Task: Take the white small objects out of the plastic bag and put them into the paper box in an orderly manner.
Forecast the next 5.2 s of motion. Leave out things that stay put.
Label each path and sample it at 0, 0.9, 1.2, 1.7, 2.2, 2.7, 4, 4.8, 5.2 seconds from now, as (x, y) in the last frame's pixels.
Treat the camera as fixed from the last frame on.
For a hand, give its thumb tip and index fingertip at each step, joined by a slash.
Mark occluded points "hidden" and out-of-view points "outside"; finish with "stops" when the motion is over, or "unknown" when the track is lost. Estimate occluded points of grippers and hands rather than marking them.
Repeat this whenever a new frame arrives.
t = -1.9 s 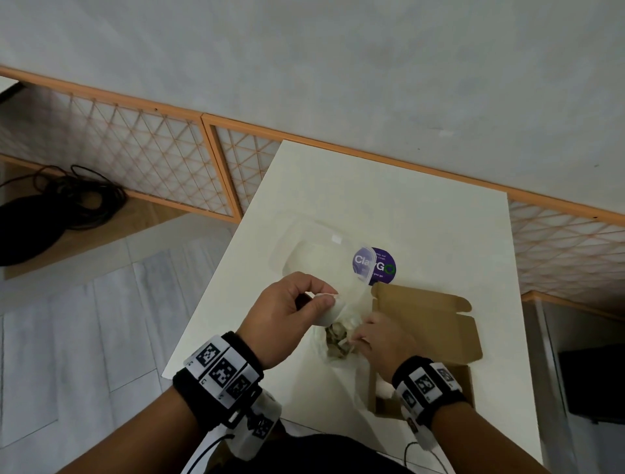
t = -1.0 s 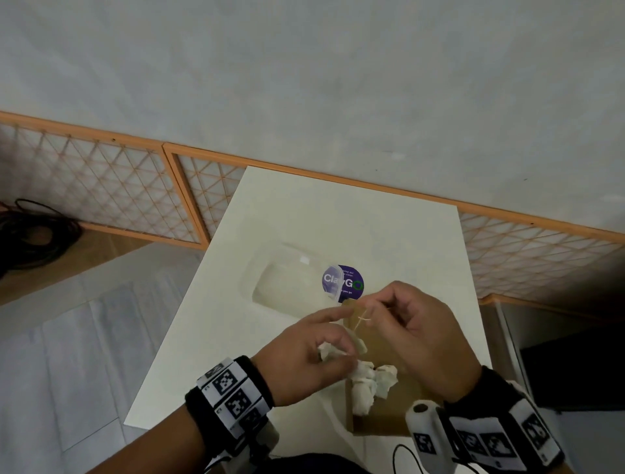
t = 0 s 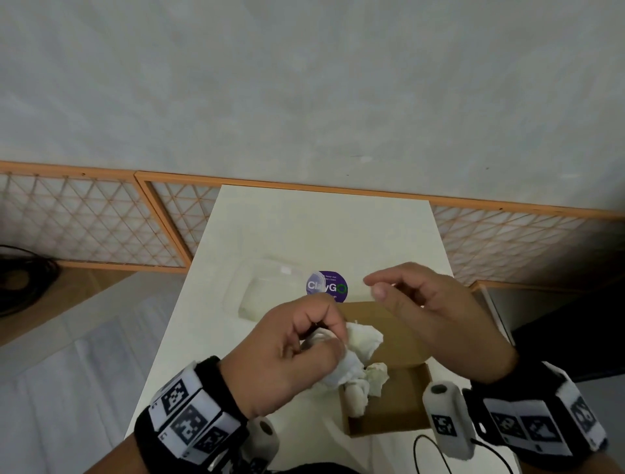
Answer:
white tea bag: (340, 366) (333, 326) (369, 322) (394, 406) (373, 390) hidden hidden hidden hidden
white tea bag: (364, 340) (350, 311) (377, 323) (396, 404) (374, 388) hidden hidden hidden hidden
white tea bag: hidden hidden hidden hidden hidden hidden (298, 367) (299, 345) (299, 341)
white tea bag: hidden hidden hidden hidden hidden hidden (318, 363) (335, 363) (341, 352)
clear plastic bag of tea bags: (310, 374) (310, 374) (310, 374) (317, 363) (313, 362) (310, 358) (309, 375) stops
left hand: (336, 343)/(334, 350) (333, 310)/(335, 296) (354, 327)/(352, 316) (305, 384)/(302, 382) (302, 381)/(299, 380) (305, 372)/(304, 368) (298, 343)/(294, 345) (296, 329)/(295, 330) (294, 325)/(300, 328)
right hand: (381, 289)/(369, 281) (342, 328)/(335, 308) (363, 333)/(355, 328) (395, 405)/(413, 415) (374, 381)/(380, 377) (327, 381)/(323, 381) (328, 362)/(320, 342) (344, 356)/(334, 345) (355, 345)/(345, 335)

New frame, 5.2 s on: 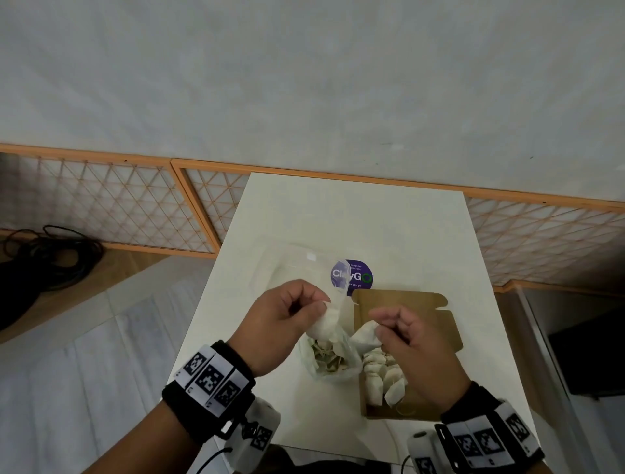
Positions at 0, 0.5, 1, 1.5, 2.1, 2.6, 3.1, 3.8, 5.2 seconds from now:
white tea bag: (324, 322) (349, 340) (346, 330) (342, 334) (363, 327) (339, 312) (286, 330) (284, 331) (327, 361)
white tea bag: (365, 336) (360, 316) (356, 303) (362, 313) (369, 313) (341, 300) (290, 322) (287, 323) hidden
clear plastic bag of tea bags: (329, 356) (329, 356) (329, 356) (329, 356) (329, 356) (329, 356) (317, 357) (314, 346) (337, 356)
left hand: (319, 305)/(326, 309) (346, 327)/(353, 327) (339, 315)/(342, 317) (341, 312)/(346, 314) (361, 311)/(369, 296) (333, 296)/(334, 297) (283, 314)/(285, 317) (282, 318)/(283, 322) (331, 377)/(333, 374)
right hand: (380, 330)/(370, 319) (366, 314)/(364, 307) (377, 287)/(341, 330) (378, 288)/(374, 302) (379, 284)/(377, 299) (345, 308)/(344, 319) (325, 350)/(323, 348) (351, 325)/(351, 332) (346, 316)/(349, 325)

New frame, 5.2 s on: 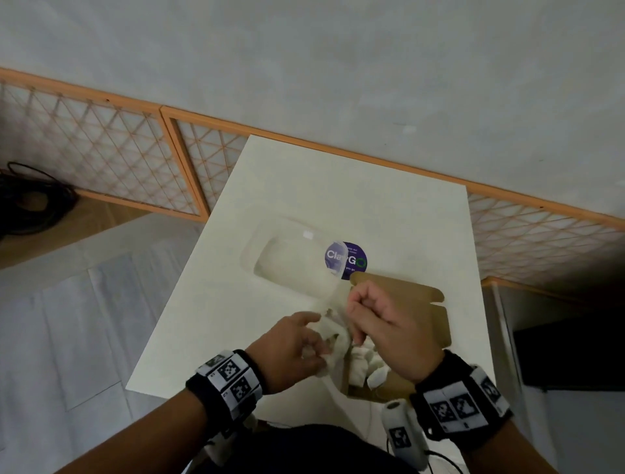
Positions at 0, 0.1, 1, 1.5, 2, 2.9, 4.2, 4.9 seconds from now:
white tea bag: (320, 347) (327, 356) (405, 382) (423, 337) (409, 296) (401, 287) (415, 373) (406, 355)
white tea bag: hidden hidden (411, 380) (429, 334) (414, 293) (404, 281) (417, 371) (407, 353)
white tea bag: (334, 327) (337, 331) (433, 366) (436, 307) (419, 266) (410, 267) (417, 367) (408, 350)
left hand: (323, 364)/(325, 360) (327, 362)/(330, 357) (408, 367)/(407, 367) (415, 327)/(417, 329) (403, 288)/(404, 288) (397, 271)/(396, 244) (318, 330)/(314, 330) (316, 331)/(315, 327)
right hand: (350, 306)/(352, 316) (347, 311)/(349, 320) (529, 263)/(518, 269) (521, 248)/(523, 220) (434, 265)/(423, 276) (415, 278)/(411, 274) (418, 376)/(434, 390) (408, 352)/(413, 349)

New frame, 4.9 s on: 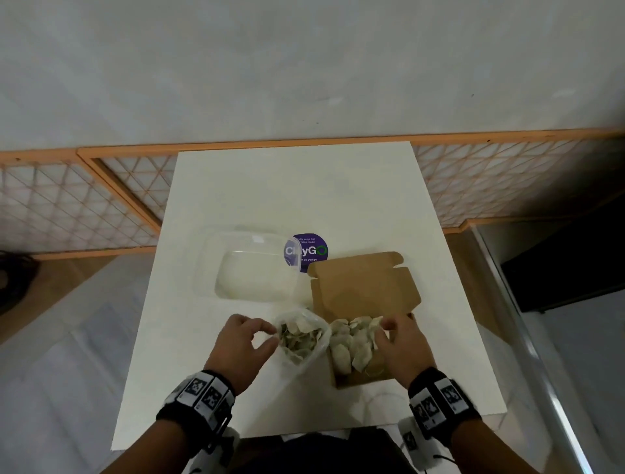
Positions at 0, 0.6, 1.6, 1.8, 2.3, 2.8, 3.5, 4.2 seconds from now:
white tea bag: hidden hidden hidden hidden (253, 336) (258, 319) (247, 321) (230, 334)
clear plastic bag of tea bags: (301, 338) (289, 332) (262, 342) (261, 342) (256, 351) stops
left hand: (278, 338)/(276, 335) (268, 349)/(285, 339) (257, 348)/(251, 329) (254, 340)/(257, 325) (237, 322)/(239, 336) (253, 327)/(248, 326) (243, 315)/(238, 319) (233, 318)/(234, 321)
right hand: (377, 329)/(381, 324) (290, 341)/(289, 331) (276, 334)/(276, 340) (272, 334)/(269, 339) (267, 333)/(258, 313) (262, 300)/(259, 307) (253, 302)/(253, 306) (241, 315)/(237, 317)

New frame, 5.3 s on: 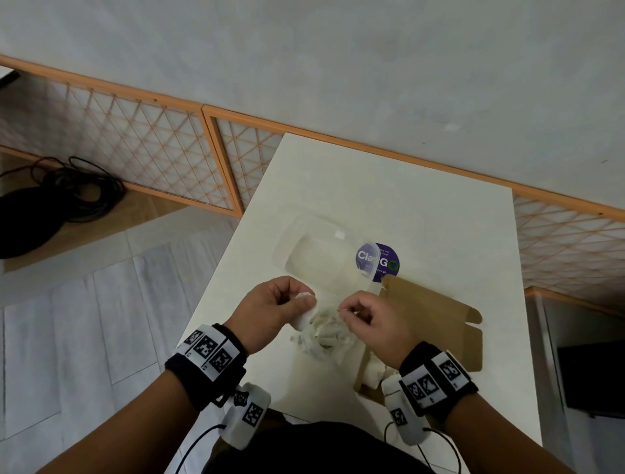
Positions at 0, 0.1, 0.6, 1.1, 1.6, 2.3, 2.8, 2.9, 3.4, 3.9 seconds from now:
white tea bag: (303, 313) (303, 314) (311, 328) (309, 330) (299, 334) (329, 336) (318, 319) (315, 316) (327, 298) (319, 295)
clear plastic bag of tea bags: (325, 334) (325, 334) (325, 334) (332, 335) (325, 334) (338, 344) stops
left hand: (311, 300)/(310, 302) (313, 301)/(310, 304) (320, 321)/(318, 320) (316, 323)/(314, 324) (307, 325)/(306, 328) (342, 326)/(343, 288) (329, 308)/(321, 315) (324, 307)/(315, 315) (333, 298)/(324, 308) (326, 292)/(324, 295)
right hand: (343, 314)/(340, 315) (343, 315)/(339, 314) (343, 300)/(343, 309) (341, 330)/(333, 319) (342, 320)/(343, 322) (357, 298)/(363, 299) (373, 281)/(374, 286) (373, 281)/(374, 285) (334, 297)/(325, 280) (372, 267)/(365, 278)

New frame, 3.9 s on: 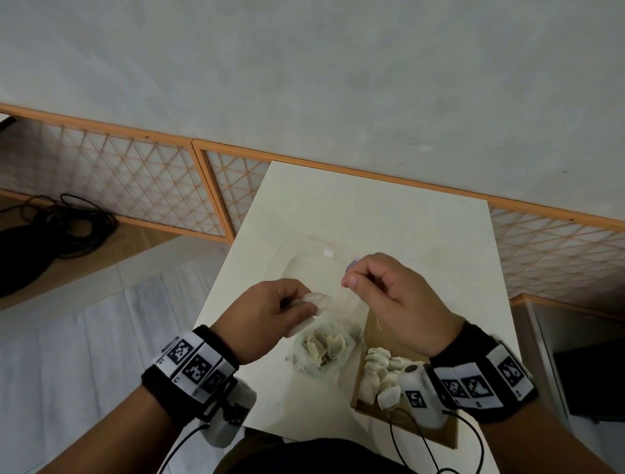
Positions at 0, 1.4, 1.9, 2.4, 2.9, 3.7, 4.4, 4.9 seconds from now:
white tea bag: (307, 309) (335, 301) (334, 304) (340, 296) (296, 308) (336, 345) (385, 355) (374, 345)
white tea bag: hidden hidden hidden hidden hidden (378, 311) (404, 353) (387, 342)
clear plastic bag of tea bags: (322, 349) (322, 349) (322, 349) (322, 349) (309, 351) hidden hidden hidden
left hand: (313, 305)/(312, 309) (344, 291)/(342, 265) (343, 290)/(337, 298) (337, 286)/(334, 294) (294, 296)/(291, 303) (352, 348)/(350, 345) (395, 352)/(400, 350) (385, 338)/(388, 337)
right hand: (353, 278)/(347, 289) (376, 264)/(364, 277) (356, 279)/(351, 290) (337, 308)/(333, 309) (325, 355)/(334, 354) (385, 299)/(383, 306) (450, 278)/(439, 271) (401, 328)/(391, 320)

